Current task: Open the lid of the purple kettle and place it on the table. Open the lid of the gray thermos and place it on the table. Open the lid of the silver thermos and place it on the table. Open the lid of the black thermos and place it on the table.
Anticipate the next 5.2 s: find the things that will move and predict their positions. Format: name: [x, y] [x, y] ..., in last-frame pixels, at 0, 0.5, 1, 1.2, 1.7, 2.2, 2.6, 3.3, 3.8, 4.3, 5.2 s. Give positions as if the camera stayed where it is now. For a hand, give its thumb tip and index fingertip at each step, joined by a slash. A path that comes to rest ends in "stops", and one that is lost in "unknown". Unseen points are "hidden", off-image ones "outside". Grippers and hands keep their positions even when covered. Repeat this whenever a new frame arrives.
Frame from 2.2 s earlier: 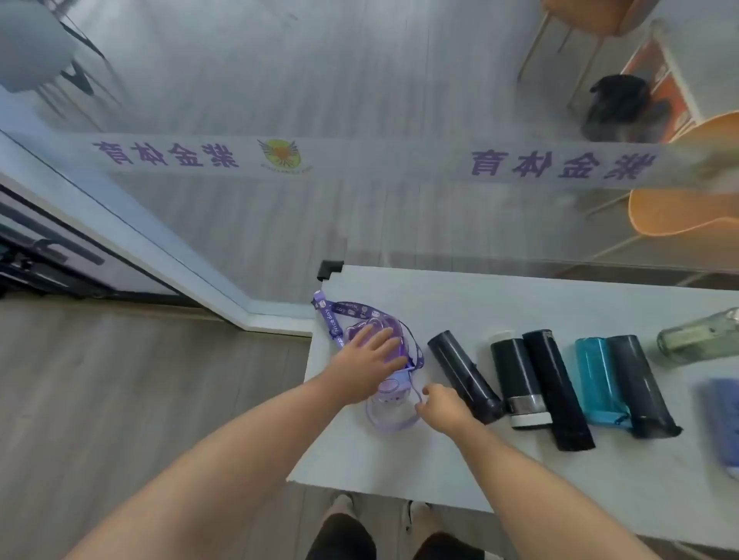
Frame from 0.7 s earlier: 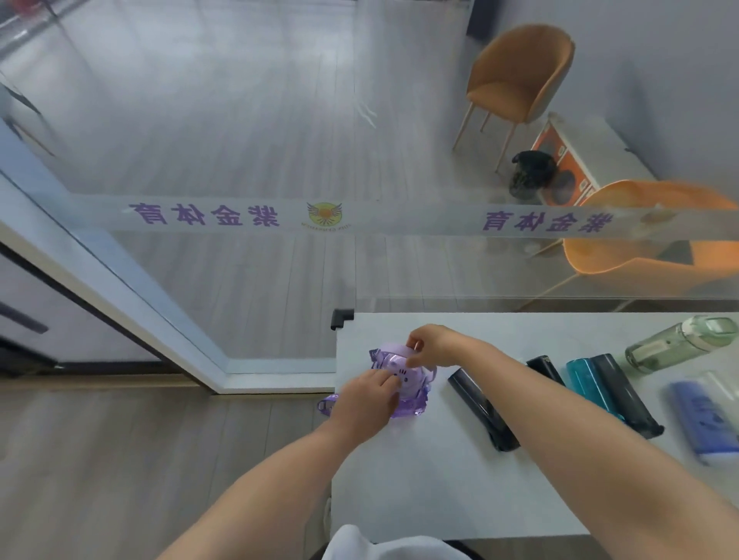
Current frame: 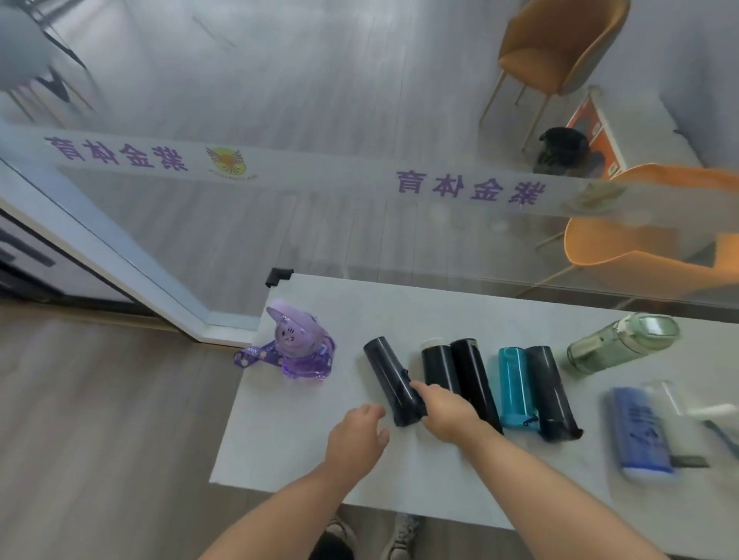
gray bottle with black lid and loop: [394, 380] [389, 372] [380, 359] [385, 345] [375, 344] stops
dark thermos with silver band: [439, 364] [439, 364] [439, 364] [439, 364] [439, 364] [431, 384] [430, 385] [441, 358] [433, 362] stops
tall black thermos: [476, 383] [476, 383] [476, 383] [476, 383] [476, 383] [476, 383] [476, 383] [476, 383] [474, 394] [480, 389] [504, 352]
left hand: [386, 425]/[384, 412] [396, 417]/[384, 399] [376, 367]/[372, 341] [379, 354]/[378, 330] [389, 375]/[395, 364] [419, 440]/[422, 407] [427, 425]/[424, 399] [434, 377]/[435, 366] [468, 448]/[462, 419] [494, 443]/[479, 416] [504, 372]/[507, 336]
right hand: [428, 415]/[412, 382] [396, 416]/[396, 371] [392, 343]/[383, 356] [400, 330]/[391, 347] [452, 385]/[448, 385] [441, 443]/[447, 403] [424, 428]/[448, 389] [454, 366]/[457, 359] [497, 447]/[487, 406] [497, 444]/[492, 399] [551, 350]/[537, 361]

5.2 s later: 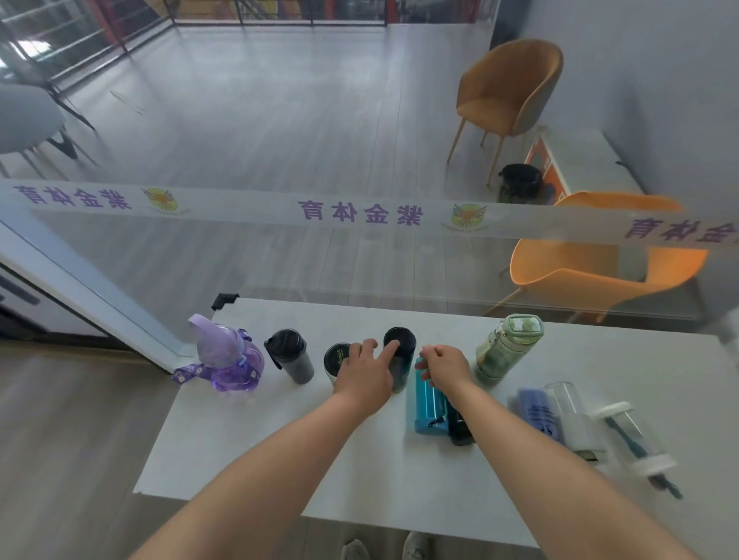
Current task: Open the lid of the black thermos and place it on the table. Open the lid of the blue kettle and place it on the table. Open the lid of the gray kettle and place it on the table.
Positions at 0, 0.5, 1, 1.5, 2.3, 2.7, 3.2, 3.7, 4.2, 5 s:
smoky gray bottle with black flip lid: [460, 423] [460, 423] [460, 423] [460, 423] [459, 397] [475, 415] [481, 406] [478, 412] stops
periwinkle blue bottle: [539, 417] [539, 417] [539, 417] [539, 417] [539, 417] [539, 417] [539, 417] [539, 417] [547, 437] [555, 437]
left hand: [386, 369]/[391, 338] [410, 429]/[408, 416] [421, 432]/[414, 414] [418, 417]/[421, 408] [466, 445]/[453, 428] [489, 445]/[477, 431] [495, 410]/[487, 398] [544, 474]/[536, 453] [568, 478]/[547, 452] [565, 440]/[564, 427]
right hand: [429, 348]/[420, 360] [441, 433]/[438, 405] [435, 434]/[438, 415] [450, 412]/[444, 416] [491, 446]/[476, 407] [502, 438]/[494, 420] [509, 417]/[501, 406] [589, 487]/[583, 470] [566, 482]/[570, 463] [606, 450]/[599, 447]

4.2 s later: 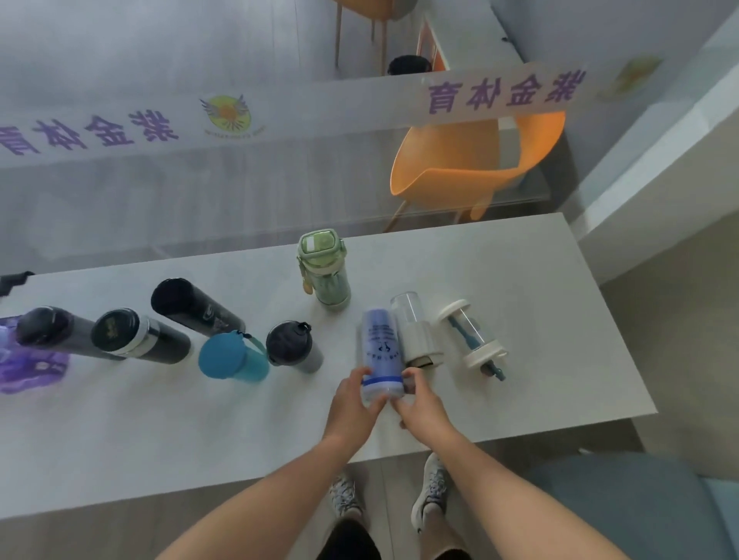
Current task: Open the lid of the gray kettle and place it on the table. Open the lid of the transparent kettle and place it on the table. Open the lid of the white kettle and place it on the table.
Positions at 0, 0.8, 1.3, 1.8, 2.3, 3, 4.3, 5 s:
clear bottle with gray lid: [416, 329] [416, 329] [416, 329] [404, 340] [436, 350] stops
clear straw cup with white lid: [470, 335] [470, 335] [470, 335] [470, 335] [470, 335] [470, 335] [517, 314] [514, 355]
left hand: [389, 392]/[373, 370] [368, 360]/[370, 345] [418, 394]/[421, 389] [415, 397]/[401, 373] [443, 398]/[448, 359] [498, 407]/[509, 382] [508, 354]/[515, 319] [329, 397]/[326, 381]
right hand: [392, 395]/[400, 374] [409, 360]/[409, 356] [454, 365]/[443, 365] [434, 380]/[422, 340] [454, 351]/[455, 339] [524, 355]/[520, 346] [540, 305]/[543, 321] [390, 340]/[391, 349]

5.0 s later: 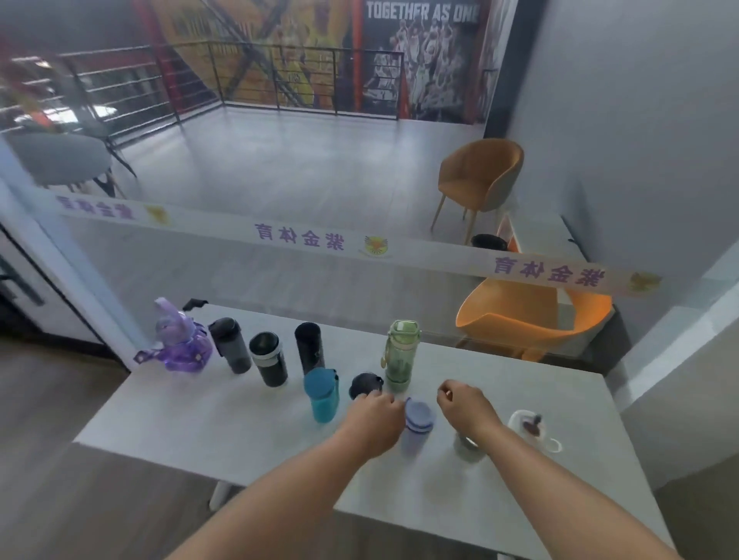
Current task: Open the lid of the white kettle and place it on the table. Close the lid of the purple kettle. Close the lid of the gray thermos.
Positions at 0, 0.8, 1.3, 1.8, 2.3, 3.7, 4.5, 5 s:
purple bottle with strap: [181, 342] [181, 342] [182, 340] [199, 340] [201, 323] [207, 303] [205, 295] [205, 295]
gray bottle with black lid and loop: [231, 345] [231, 345] [231, 345] [231, 345] [231, 345] [231, 345] [231, 339] [237, 310]
left hand: [395, 414]/[394, 407] [130, 408]/[124, 417] [116, 355]/[125, 347] [150, 346]/[175, 328] [162, 327]/[189, 303] [177, 305]/[201, 281] [202, 335]/[218, 324] [216, 311]/[223, 298]
right hand: [442, 393]/[441, 403] [185, 367]/[196, 373] [164, 310]/[174, 310] [179, 304]/[183, 302] [191, 283]/[196, 283] [217, 274]/[223, 284] [215, 333]/[224, 321] [226, 306]/[237, 291]

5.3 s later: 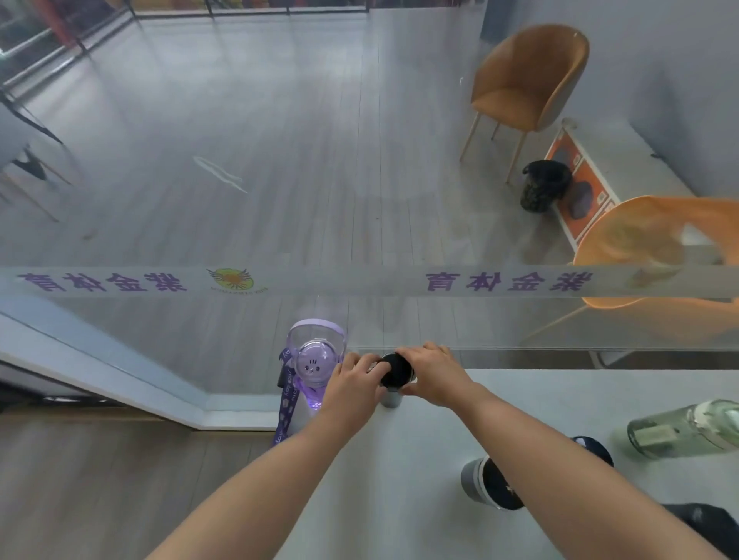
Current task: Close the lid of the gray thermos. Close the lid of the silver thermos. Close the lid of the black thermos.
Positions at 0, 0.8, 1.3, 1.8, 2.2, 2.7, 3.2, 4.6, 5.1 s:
dark thermos with silver band: [491, 483] [491, 483] [499, 469] [467, 446] [457, 398] [444, 377] [446, 378] [454, 376] [458, 377]
tall black thermos: [589, 455] [589, 455] [589, 455] [589, 455] [589, 455] [589, 455] [589, 455] [532, 384] [532, 381]
left hand: [380, 397]/[384, 375] [425, 426]/[429, 402] [487, 515]/[491, 482] [473, 462]/[476, 439] [473, 420]/[474, 402] [420, 383]/[415, 347] [415, 380]/[409, 344] [467, 407]/[472, 385] [471, 405]/[471, 385]
right hand: [396, 387]/[396, 353] [449, 405]/[451, 363] [519, 513]/[511, 471] [494, 466]/[478, 422] [487, 421]/[475, 377] [471, 394]/[460, 346] [469, 397]/[460, 341] [548, 391]/[541, 365] [544, 387]/[540, 359]

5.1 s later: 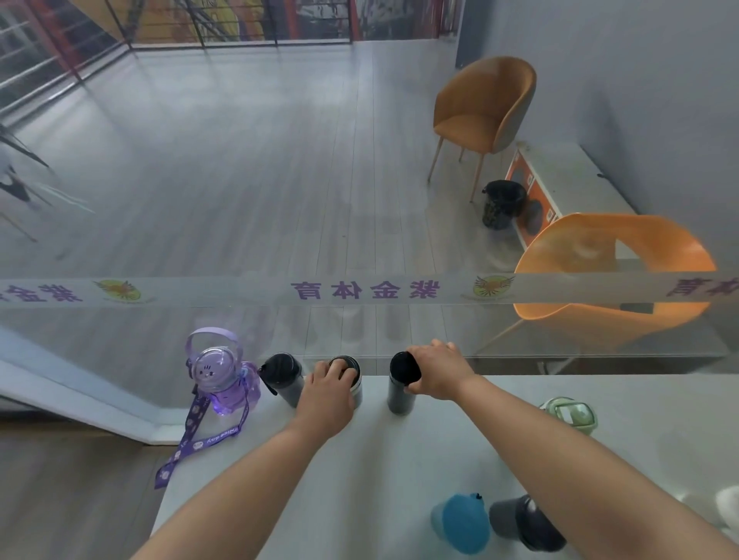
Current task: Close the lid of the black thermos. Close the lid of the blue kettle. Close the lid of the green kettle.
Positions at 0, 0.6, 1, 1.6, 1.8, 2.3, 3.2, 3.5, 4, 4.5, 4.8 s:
teal bottle: [462, 522] [462, 522] [462, 522] [458, 499] [459, 448] [459, 389] [475, 397] stops
light green bottle: [568, 418] [568, 418] [568, 418] [568, 418] [568, 418] [568, 418] [546, 430] [542, 431] [534, 402] [521, 387] [520, 385]
left hand: [342, 405]/[347, 386] [367, 407]/[362, 408] [440, 498]/[448, 479] [445, 485]/[444, 467] [424, 409]/[427, 390] [405, 397]/[401, 370] [526, 473]/[520, 446] [518, 477]/[516, 449] [482, 418]/[478, 390] [477, 423]/[476, 389] [477, 421]/[476, 388]
right hand: [406, 387]/[410, 362] [415, 386]/[425, 343] [470, 508]/[466, 457] [469, 527]/[461, 474] [464, 466]/[467, 425] [457, 399]/[466, 370] [559, 428]/[560, 385] [568, 450]/[559, 397] [558, 406]/[546, 362] [539, 391]/[531, 355] [537, 389]/[531, 351]

